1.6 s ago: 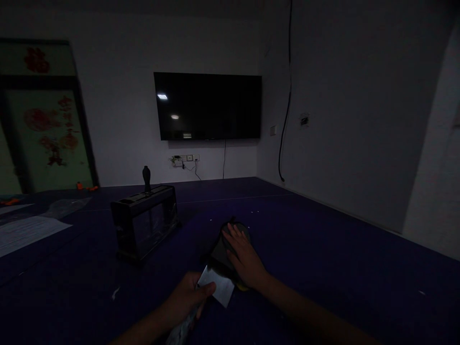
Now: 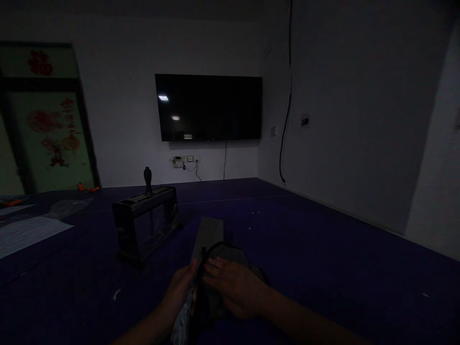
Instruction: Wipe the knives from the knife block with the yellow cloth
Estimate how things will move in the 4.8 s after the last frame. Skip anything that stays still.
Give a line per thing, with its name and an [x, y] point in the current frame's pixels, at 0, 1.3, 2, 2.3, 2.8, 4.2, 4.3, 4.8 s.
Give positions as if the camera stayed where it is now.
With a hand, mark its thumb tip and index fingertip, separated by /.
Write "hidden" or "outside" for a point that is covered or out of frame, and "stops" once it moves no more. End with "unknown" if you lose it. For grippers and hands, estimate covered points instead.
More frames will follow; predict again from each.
cleaver with patterned handle: [203, 254] [205, 251] [202, 257] [208, 251] [213, 245] [215, 244] [215, 243] [216, 239]
left hand: [196, 262]/[201, 283] [199, 263]/[204, 285] [200, 264]/[203, 290] [203, 266]/[205, 284] [205, 268]/[211, 283] [208, 269]/[214, 280] stops
right hand: [226, 299]/[202, 282] [222, 303]/[197, 283] [227, 284]/[207, 261] [220, 292]/[199, 270] [219, 294]/[198, 273] [222, 295]/[198, 274] [222, 295]/[198, 275] [223, 284]/[202, 261]

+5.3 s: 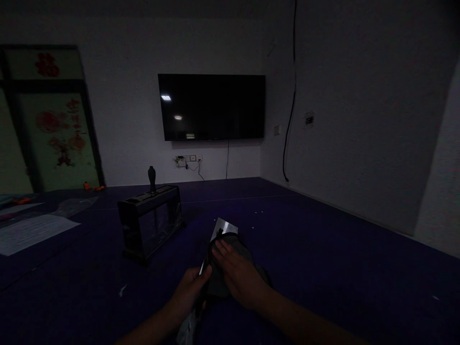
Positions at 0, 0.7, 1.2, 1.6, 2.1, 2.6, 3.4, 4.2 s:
cleaver with patterned handle: [214, 243] [214, 243] [220, 240] [222, 234] [211, 253] [210, 272] [211, 262] [210, 276]
left hand: [211, 267]/[213, 283] [212, 266]/[215, 284] [213, 268]/[219, 274] [213, 268]/[217, 284] [208, 262]/[213, 292] [210, 264]/[211, 302] [208, 261]/[211, 298] [211, 263]/[212, 303]
right hand: [230, 276]/[211, 254] [230, 277]/[209, 255] [225, 289]/[201, 270] [229, 275]/[209, 254] [231, 265]/[219, 243] [229, 267]/[215, 247] [229, 260]/[219, 240] [227, 264]/[217, 243]

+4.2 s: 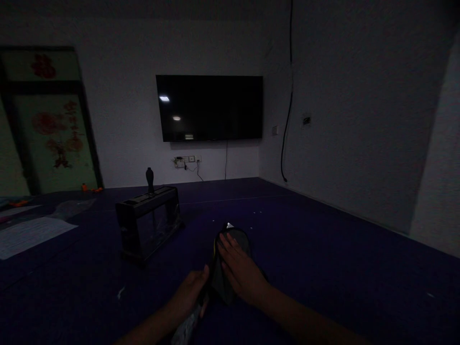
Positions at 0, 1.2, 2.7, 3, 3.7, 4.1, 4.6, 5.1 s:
cleaver with patterned handle: [208, 278] [206, 269] [214, 277] [218, 285] [214, 277] [211, 274] [206, 257] [204, 257]
yellow and grey cloth: [231, 263] [228, 262] [232, 258] [234, 259] [232, 260] [232, 260] [229, 263] [230, 276]
left hand: [208, 264]/[209, 305] [199, 260]/[206, 300] [208, 269]/[209, 303] [215, 276]/[214, 308] [209, 269]/[210, 300] [203, 266]/[204, 301] [195, 256]/[200, 292] [189, 253]/[197, 288]
right hand: [224, 265]/[214, 245] [234, 267]/[213, 250] [230, 249]/[232, 230] [230, 249]/[228, 229] [231, 249]/[230, 230] [231, 251]/[228, 232] [232, 258]/[222, 241] [232, 285]/[222, 280]

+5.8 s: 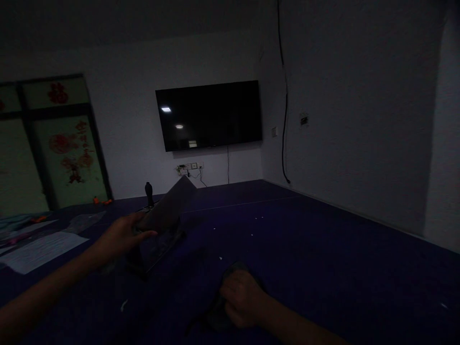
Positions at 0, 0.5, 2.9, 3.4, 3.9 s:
cleaver with patterned handle: [162, 211] [133, 185] [153, 183] [162, 193] hidden
yellow and grey cloth: [226, 297] [225, 299] [226, 294] [229, 289] [230, 287]
left hand: [158, 231]/[154, 220] [132, 177]/[112, 182] [155, 163]/[162, 168] [165, 189]/[168, 194] [167, 195]/[176, 197]

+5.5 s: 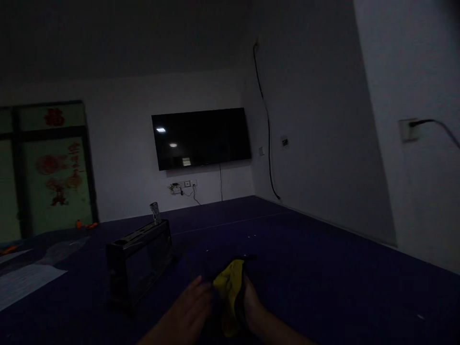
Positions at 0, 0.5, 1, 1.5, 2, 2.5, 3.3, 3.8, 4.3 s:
yellow and grey cloth: [230, 290] [213, 306] [215, 310] [218, 315] [214, 316] [213, 316] [220, 312] [224, 310] hidden
honing steel with black handle: hidden [212, 298] [212, 285] [210, 292] [203, 297] [202, 298] [201, 300] stops
left hand: [206, 314]/[214, 307] outside/[231, 340] [212, 328]/[222, 313] [214, 310]/[214, 323] [216, 313]/[222, 328] [217, 314]/outside [215, 314]/[219, 335] stops
right hand: [236, 268]/[213, 283] [217, 284]/[202, 311] unknown

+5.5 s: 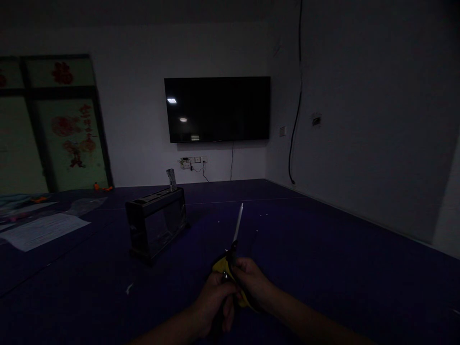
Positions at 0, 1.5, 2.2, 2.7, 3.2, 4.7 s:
right hand: [227, 264]/[226, 277] [229, 258]/[222, 273] [230, 262]/[226, 274] [230, 257]/[228, 274] [231, 256]/[225, 272] [236, 250]/[230, 260]

